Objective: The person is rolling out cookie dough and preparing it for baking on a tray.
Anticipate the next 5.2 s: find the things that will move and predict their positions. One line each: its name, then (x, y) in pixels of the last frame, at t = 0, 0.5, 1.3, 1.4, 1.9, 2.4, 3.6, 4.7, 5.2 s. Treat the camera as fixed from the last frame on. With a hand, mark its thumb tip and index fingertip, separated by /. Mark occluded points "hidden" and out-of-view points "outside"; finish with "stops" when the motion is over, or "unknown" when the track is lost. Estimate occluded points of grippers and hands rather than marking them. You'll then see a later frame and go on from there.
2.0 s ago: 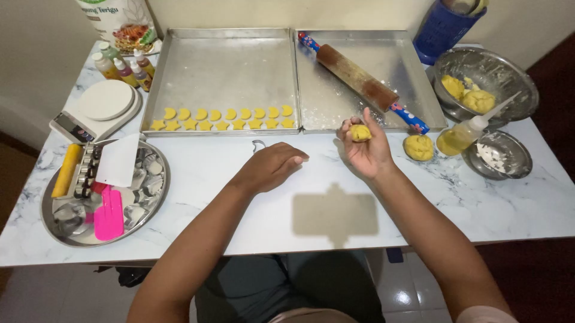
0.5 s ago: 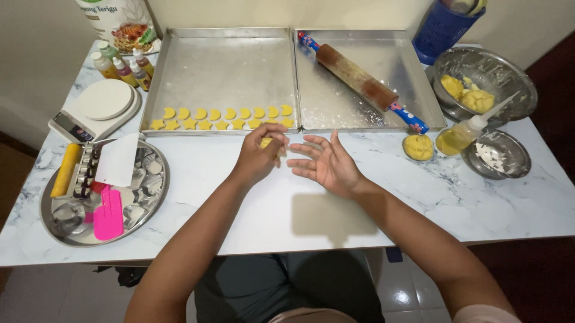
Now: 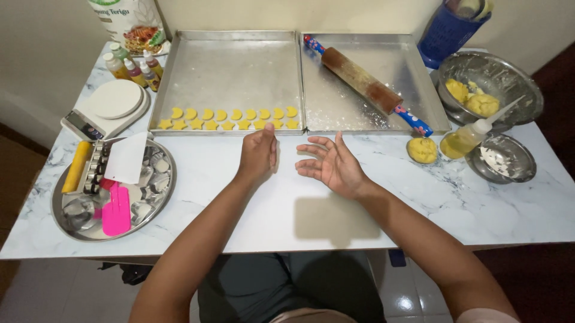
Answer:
small yellow dough ball: (259, 138) (245, 134) (234, 141) (233, 139) (190, 133) hidden (197, 148) stops
larger yellow dough piece: (422, 150) (422, 150) (422, 150) (422, 150) (422, 150) (422, 150) (422, 150) hidden (381, 139)
left hand: (269, 124)/(272, 150) (236, 115)/(254, 121) (221, 108)/(237, 133) (227, 119)/(242, 130) (203, 142)/(187, 125) (207, 151)/(192, 137) (280, 157)/(275, 145) stops
right hand: (341, 131)/(308, 140) (343, 132)/(311, 140) (346, 132)/(313, 144) (347, 133)/(314, 142) (349, 132)/(317, 143) (350, 128)/(317, 140) (377, 136)/(400, 136) (403, 140)/(406, 136) (374, 141)/(371, 136)

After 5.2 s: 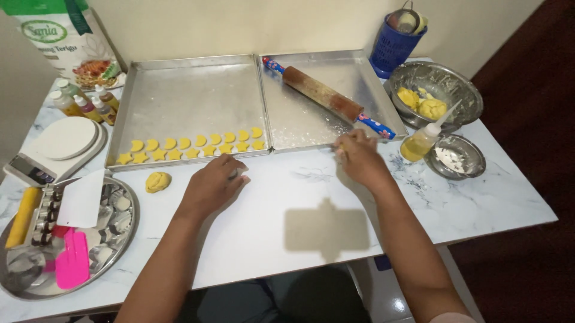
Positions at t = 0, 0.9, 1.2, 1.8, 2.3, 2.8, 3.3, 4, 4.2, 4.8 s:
larger yellow dough piece: (341, 153) (301, 156) (310, 158) (317, 141) (320, 156) (298, 138) (318, 152) (312, 137) (313, 148) (310, 156)
left hand: (246, 180)/(242, 169) (254, 144)/(252, 138) (254, 144)/(253, 139) (254, 145)/(251, 138) (255, 146)/(253, 140) (255, 147)/(251, 140) (255, 148)/(252, 142) stops
right hand: (338, 153)/(335, 149) (318, 121)/(300, 139) (317, 126)/(310, 150) (331, 118)/(302, 119) (331, 120)/(321, 146) (314, 131)/(292, 129) (324, 126)/(316, 139) (328, 116)/(302, 115) (320, 121)/(310, 134) (318, 132)/(305, 151)

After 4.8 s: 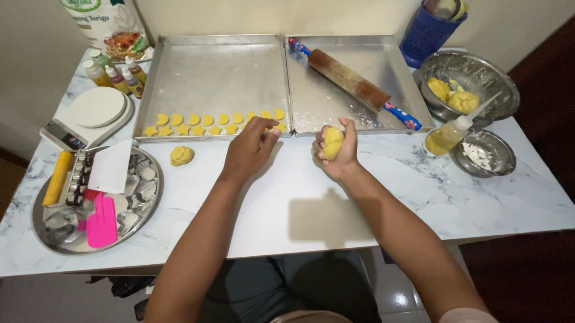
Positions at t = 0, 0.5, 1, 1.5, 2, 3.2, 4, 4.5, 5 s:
larger yellow dough piece: (332, 142) (328, 137) (337, 149) (340, 120) (324, 123) (335, 141) (332, 157) (290, 133) (278, 132)
left hand: (278, 133)/(275, 125) (279, 132)/(275, 124) (278, 132)/(275, 125) (279, 132)/(275, 125) (279, 131)/(275, 125) (279, 133)/(275, 125) (281, 135)/(277, 126) (290, 137)/(280, 111) (275, 128)/(277, 112)
right hand: (341, 117)/(326, 136) (351, 110)/(326, 118) (347, 115)/(337, 146) (362, 104)/(327, 105) (338, 116)/(314, 109) (348, 107)/(313, 118) (338, 122)/(332, 147) (346, 119)/(315, 119) (302, 144)/(310, 115)

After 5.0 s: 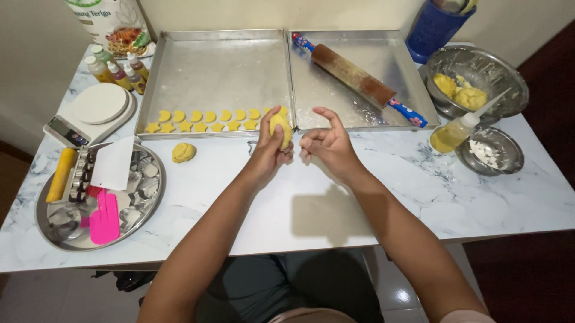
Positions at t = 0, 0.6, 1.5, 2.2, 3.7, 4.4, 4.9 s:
larger yellow dough piece: (280, 128) (288, 133) (284, 132) (288, 135) (297, 148) (295, 146) (288, 140)
left hand: (278, 124)/(280, 109) (279, 125)/(290, 114) (302, 143)/(291, 118) (315, 165)/(288, 114) (312, 158)/(305, 138) (302, 158)/(303, 132) (301, 153)/(293, 111)
right hand: (305, 141)/(312, 111) (304, 140)/(309, 118) (313, 132)/(300, 126) (351, 114)/(323, 109) (360, 118)/(322, 111) (364, 116)/(323, 112) (371, 111)/(329, 111)

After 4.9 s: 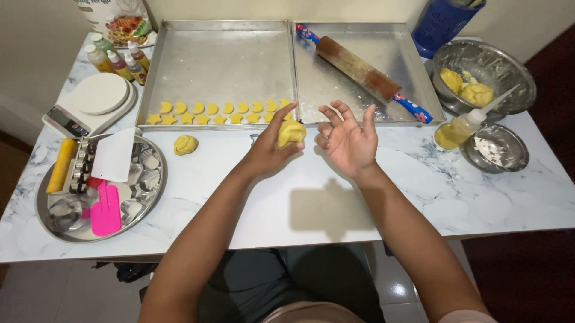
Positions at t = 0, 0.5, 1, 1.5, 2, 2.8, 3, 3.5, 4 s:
larger yellow dough piece: (291, 134) (292, 137) (287, 149) (293, 156) (291, 158) (295, 166) (295, 165) (303, 140) (302, 134)
left hand: (303, 148)/(297, 104) (296, 149)/(301, 122) (288, 161)/(293, 131) (289, 156)/(287, 148) (290, 154)/(282, 152) (302, 172)/(294, 154) (300, 172)/(297, 140) (305, 153)/(302, 129) (300, 139)/(298, 120)
right hand: (376, 105)/(334, 105) (326, 122)/(322, 114) (302, 151)/(299, 134) (297, 159)/(295, 139) (299, 162)/(298, 149) (303, 170)/(297, 143) (301, 172)/(300, 145) (308, 144)/(305, 132) (309, 132)/(304, 123)

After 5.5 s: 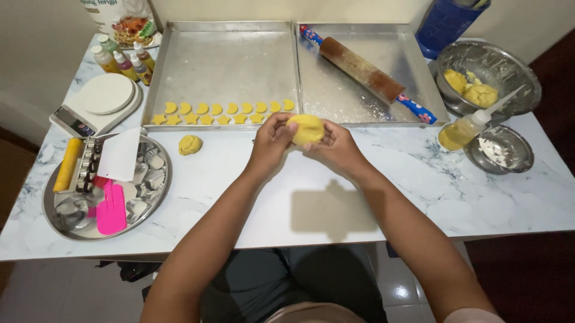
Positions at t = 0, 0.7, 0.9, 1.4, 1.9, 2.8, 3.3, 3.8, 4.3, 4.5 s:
larger yellow dough piece: (306, 130) (299, 132) (303, 132) (316, 125) (312, 134) (302, 133) (299, 139) (302, 143) (293, 157) (293, 159)
metal crescent cookie cutter: hidden hidden hidden (257, 141) (245, 142) (221, 144) stops
left hand: (294, 125)/(297, 119) (296, 130)/(296, 120) (301, 135)/(300, 118) (267, 152)/(263, 141) (272, 130)/(268, 128) (299, 133)/(298, 121) (294, 134)/(294, 125) (298, 142)/(298, 135) (295, 152)/(278, 150) (294, 150)/(281, 140)
right hand: (305, 144)/(305, 124) (303, 147)/(301, 130) (308, 139)/(307, 136) (327, 119)/(318, 120) (329, 118)/(312, 123) (305, 143)/(304, 132) (305, 142)/(304, 132) (305, 146)/(306, 134) (335, 143)/(338, 140) (384, 150)/(385, 152)

